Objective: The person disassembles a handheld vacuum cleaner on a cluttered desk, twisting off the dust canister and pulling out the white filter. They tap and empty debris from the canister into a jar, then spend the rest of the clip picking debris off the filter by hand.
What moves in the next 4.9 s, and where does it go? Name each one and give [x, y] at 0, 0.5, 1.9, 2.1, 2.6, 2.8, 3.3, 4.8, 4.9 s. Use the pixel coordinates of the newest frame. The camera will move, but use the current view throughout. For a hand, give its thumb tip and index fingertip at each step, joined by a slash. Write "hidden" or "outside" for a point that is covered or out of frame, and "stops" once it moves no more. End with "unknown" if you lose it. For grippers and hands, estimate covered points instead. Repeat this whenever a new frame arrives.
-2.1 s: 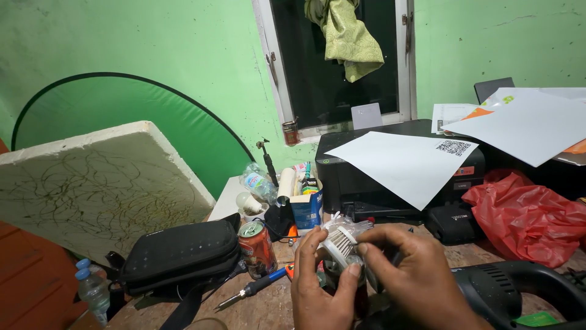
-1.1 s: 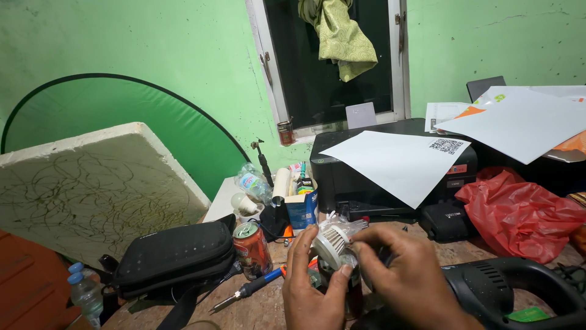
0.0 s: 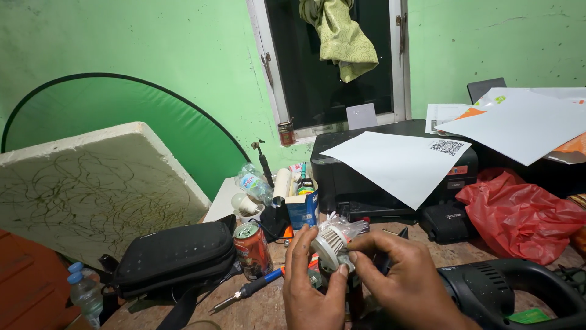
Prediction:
left hand: [341, 270]/[313, 227] [342, 271]/[313, 224] [346, 263]/[315, 221] [344, 261]/[315, 219] [345, 258]/[315, 218] [345, 261]/[316, 218] [345, 268]/[321, 223] [349, 269]/[321, 224] [351, 270]/[322, 225]
right hand: [356, 255]/[353, 247] [355, 260]/[353, 250] [360, 248]/[356, 240] [360, 246]/[354, 235] [363, 242]/[365, 236] [364, 245]/[365, 237] [360, 256]/[360, 247] [363, 251]/[366, 242] [366, 250]/[368, 241]

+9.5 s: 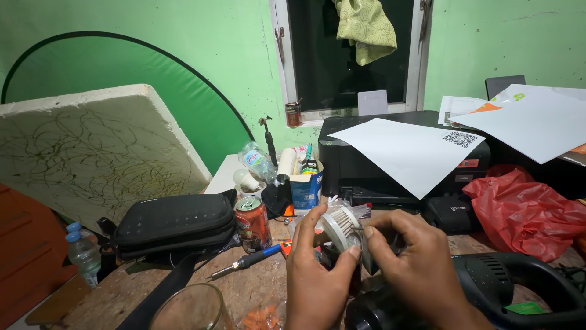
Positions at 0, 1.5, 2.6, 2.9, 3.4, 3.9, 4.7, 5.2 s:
right hand: [372, 233]/[373, 228] [364, 235]/[368, 228] [364, 233]/[370, 222] [358, 239]/[361, 226] [367, 225]/[373, 223] [368, 235]/[371, 228] stops

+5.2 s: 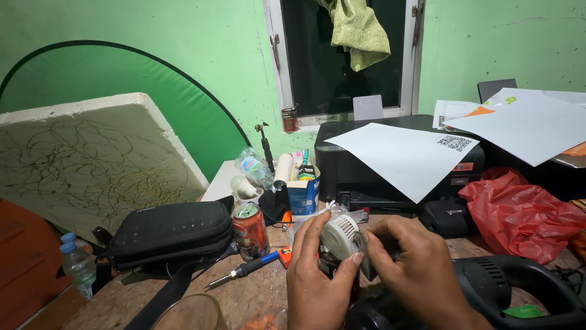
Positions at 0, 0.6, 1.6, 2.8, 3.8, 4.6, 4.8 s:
white pleated vacuum filter: [342, 237] [337, 234] [338, 236] [322, 227] [329, 234] [334, 237] [333, 238]
left hand: [355, 258]/[325, 212] [347, 260]/[322, 212] [351, 258]/[324, 216] [336, 244]/[302, 212] [347, 255]/[310, 211] [351, 259]/[315, 215] [348, 259]/[315, 215]
right hand: [367, 240]/[372, 232] [357, 251]/[360, 243] [364, 246]/[368, 236] [359, 248]/[364, 244] [355, 255]/[356, 242] [361, 249]/[368, 240] [360, 249]/[366, 242]

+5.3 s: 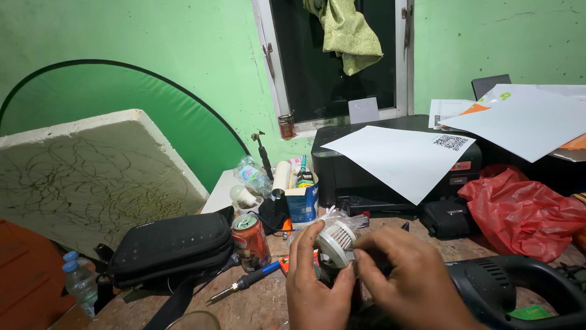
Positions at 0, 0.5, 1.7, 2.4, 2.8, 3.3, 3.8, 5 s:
right hand: [359, 257]/[361, 244] [361, 249]/[360, 232] [361, 256]/[366, 248] [359, 255]/[367, 246] [364, 251]/[368, 240] [358, 259]/[363, 250] stops

